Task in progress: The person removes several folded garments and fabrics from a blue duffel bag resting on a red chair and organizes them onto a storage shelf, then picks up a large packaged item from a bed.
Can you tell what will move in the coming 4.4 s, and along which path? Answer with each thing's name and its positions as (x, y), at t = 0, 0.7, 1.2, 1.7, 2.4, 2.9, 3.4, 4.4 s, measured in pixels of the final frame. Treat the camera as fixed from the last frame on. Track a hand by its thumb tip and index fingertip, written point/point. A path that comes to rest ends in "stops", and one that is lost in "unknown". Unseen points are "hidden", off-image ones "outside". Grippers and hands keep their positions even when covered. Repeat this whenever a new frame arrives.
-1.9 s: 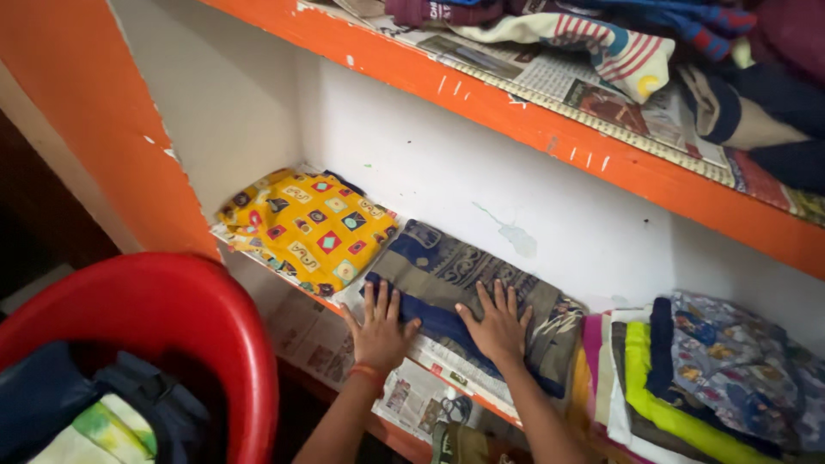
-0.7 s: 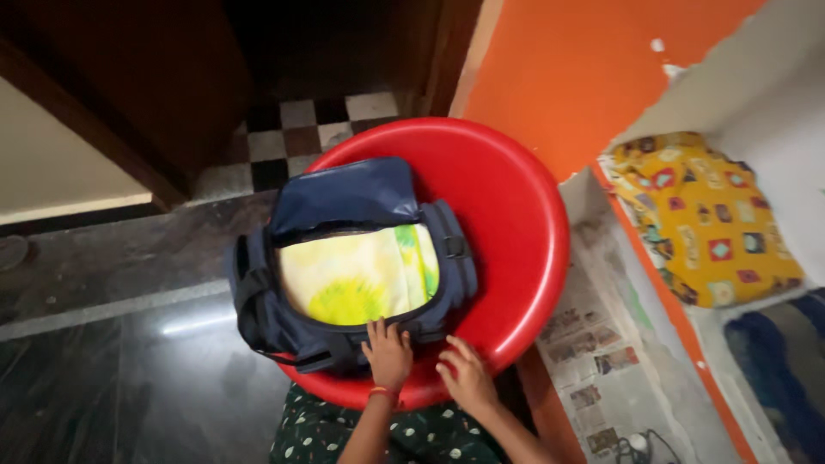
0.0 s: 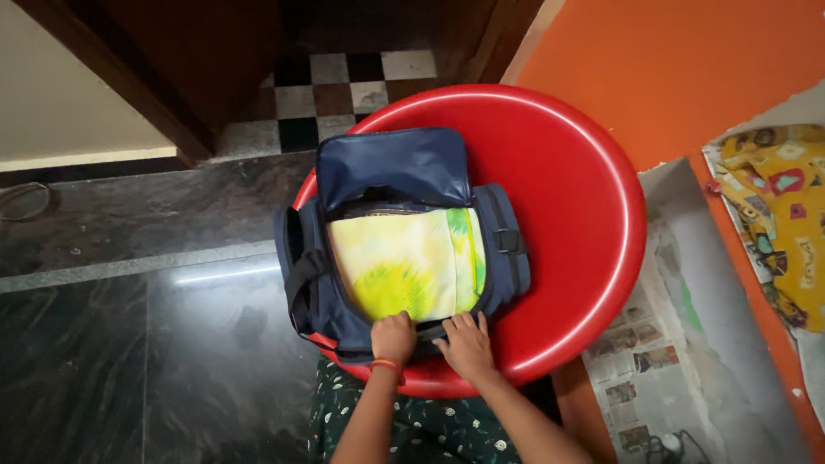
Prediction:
yellow, white and green tie-dye fabric: (406, 264) (402, 266) (401, 262) (403, 260) (406, 266) (399, 257) (425, 285) (631, 374)
left hand: (415, 321)/(404, 326) (410, 318)/(407, 310) (395, 301)/(396, 294) (385, 293)/(391, 289) (401, 303)/(400, 301) (386, 277)/(385, 277) (443, 268)/(437, 255) (755, 425)/(736, 400)
right hand: (437, 344)/(444, 325) (421, 339)/(432, 325) (423, 325)/(428, 310) (433, 316)/(436, 309) (433, 321)/(435, 321) (425, 325)/(425, 317) (483, 318)/(431, 308) (599, 400)/(564, 370)

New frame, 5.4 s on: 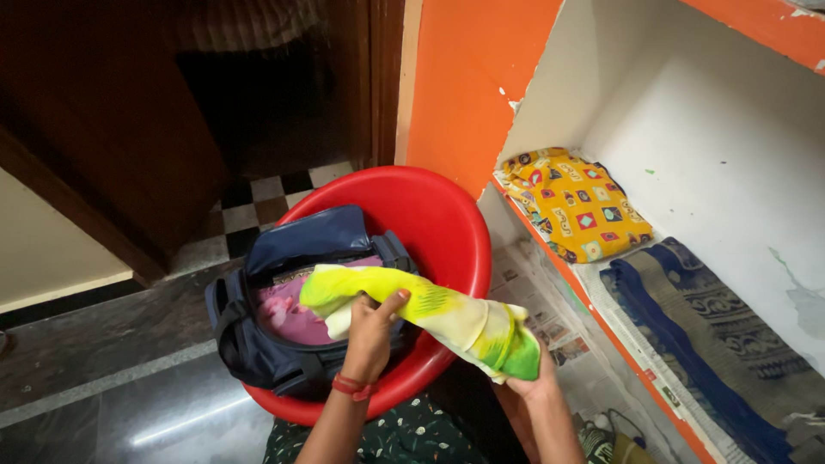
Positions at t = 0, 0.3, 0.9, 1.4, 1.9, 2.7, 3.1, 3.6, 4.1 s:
yellow, white and green tie-dye fabric: (425, 307) (431, 310) (505, 317) (482, 307) (506, 361) (503, 391) (592, 419) (772, 413) (714, 355)
left hand: (403, 292)/(404, 288) (417, 296)/(420, 288) (412, 338)/(418, 333) (369, 343)/(403, 343) (409, 365)/(417, 337) (431, 361)/(438, 337) (543, 349)/(555, 318) (723, 279)/(717, 243) (696, 312)/(695, 279)
right hand: (522, 322)/(502, 317) (516, 323)/(491, 319) (525, 306)/(531, 285) (567, 285)/(566, 265) (597, 350)/(587, 336) (613, 420)/(605, 400) outside/(715, 458) outside outside

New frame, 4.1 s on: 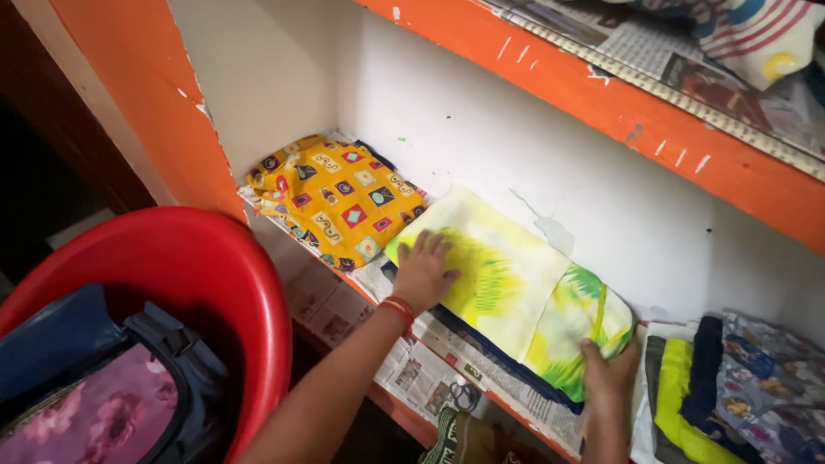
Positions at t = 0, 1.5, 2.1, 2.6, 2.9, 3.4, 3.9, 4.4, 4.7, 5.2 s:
yellow, white and green tie-dye fabric: (509, 286) (499, 280) (511, 251) stops
pink floral folded fabric: (97, 412) (97, 412) (97, 412) (97, 412) (97, 412) (117, 414) (126, 417) (97, 433) (95, 434) (89, 435)
left hand: (456, 275)/(447, 244) (409, 334)/(397, 329) (275, 403)/(259, 384) (170, 450)/(164, 449) (157, 439)/(153, 438) (166, 457)/outside (156, 456)/outside (161, 455)/(150, 448) stops
right hand: (587, 343)/(622, 332) (523, 290)/(543, 280) (335, 373)/(345, 348) (205, 437)/(210, 421) (169, 439)/(169, 429) (199, 417)/(197, 414) (210, 368)/(236, 347) (185, 412)/(171, 394) (173, 417)/(167, 386) (170, 407)/(141, 398)

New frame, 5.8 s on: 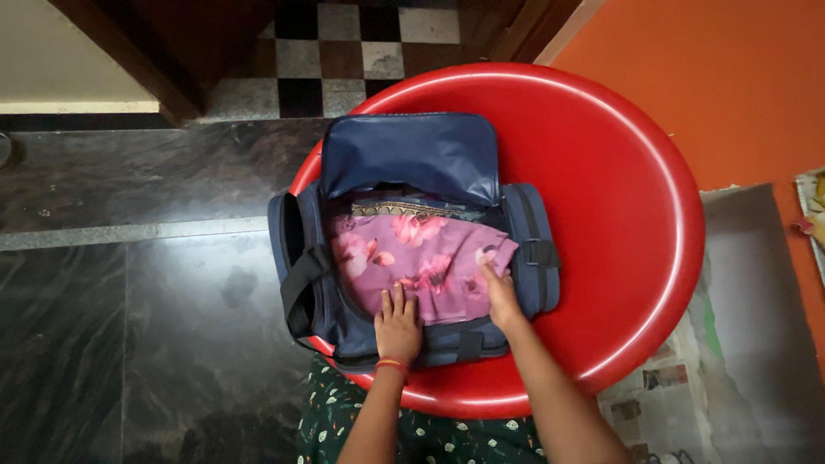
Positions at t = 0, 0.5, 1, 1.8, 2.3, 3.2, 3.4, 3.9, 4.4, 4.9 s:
pink floral folded fabric: (415, 264) (409, 265) (493, 301) outside outside outside outside outside outside outside
left hand: (421, 318)/(413, 296) (420, 322)/(410, 295) (470, 358)/(446, 318) (401, 362)/(447, 351) outside/(550, 460) outside outside outside outside outside
right hand: (483, 262)/(480, 259) (440, 290)/(448, 284) (536, 306)/(534, 281) outside/(821, 442) outside outside outside outside outside outside

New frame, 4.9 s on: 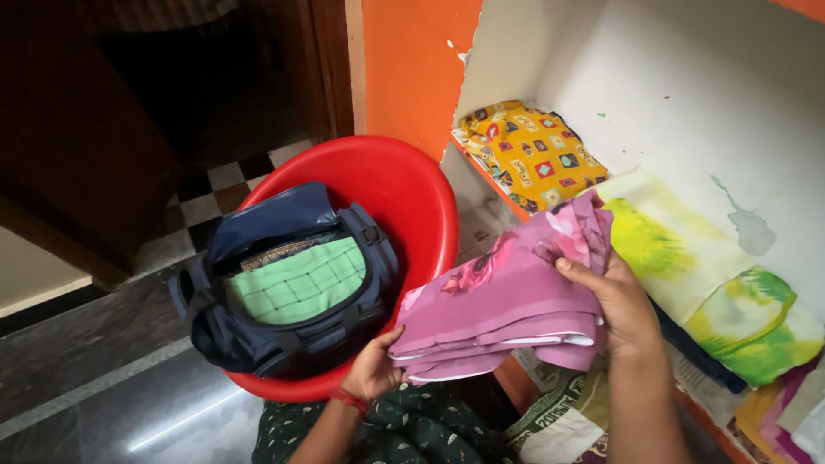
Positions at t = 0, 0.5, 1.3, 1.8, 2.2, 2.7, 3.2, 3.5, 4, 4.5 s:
pink floral folded fabric: (505, 299) (529, 295) (536, 347) (520, 341) (513, 342) (525, 386) (635, 388) (730, 287) (677, 289) (668, 284)
left hand: (399, 328)/(422, 333) (409, 341)/(421, 334) (427, 345)/(458, 348) (398, 323)/(438, 318) (413, 343)/(424, 326) (464, 347)/(476, 320) (608, 282)/(617, 263) (681, 191)/(680, 175) (621, 252)/(614, 210) (654, 278)/(657, 240)
right hand: (562, 265)/(567, 226) (599, 259)/(606, 225) (599, 320)/(598, 270) (624, 309)/(617, 284) (626, 334)/(623, 305) (663, 385)/(672, 340) outside outside (806, 342)/outside (716, 291)/(746, 282)

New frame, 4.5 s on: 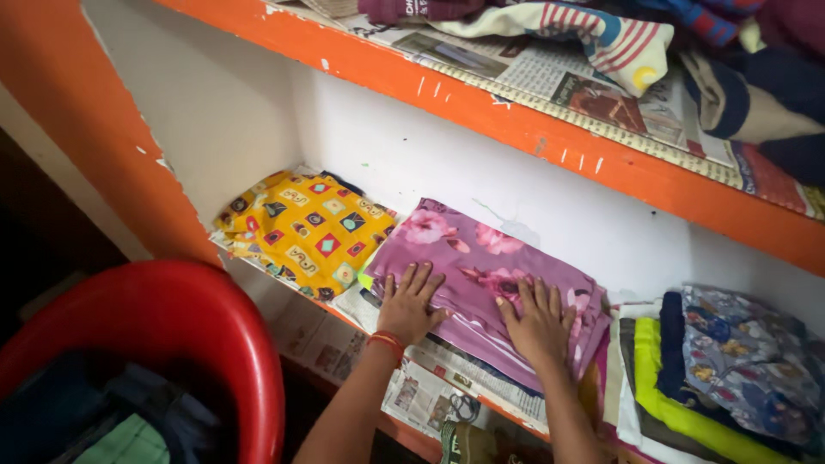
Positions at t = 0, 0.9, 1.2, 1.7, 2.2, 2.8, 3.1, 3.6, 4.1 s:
mint green checked folded fabric: (126, 443) (126, 443) (126, 443) (126, 443) (126, 443) outside outside outside outside
left hand: (449, 314)/(440, 274) (383, 396)/(367, 352) (291, 451)/(273, 428) outside outside outside outside outside outside
right hand: (501, 301)/(522, 278) (509, 299)/(524, 285) (392, 380)/(394, 368) outside outside outside/(209, 442) (177, 453)/(214, 405) (175, 442)/(205, 396) outside

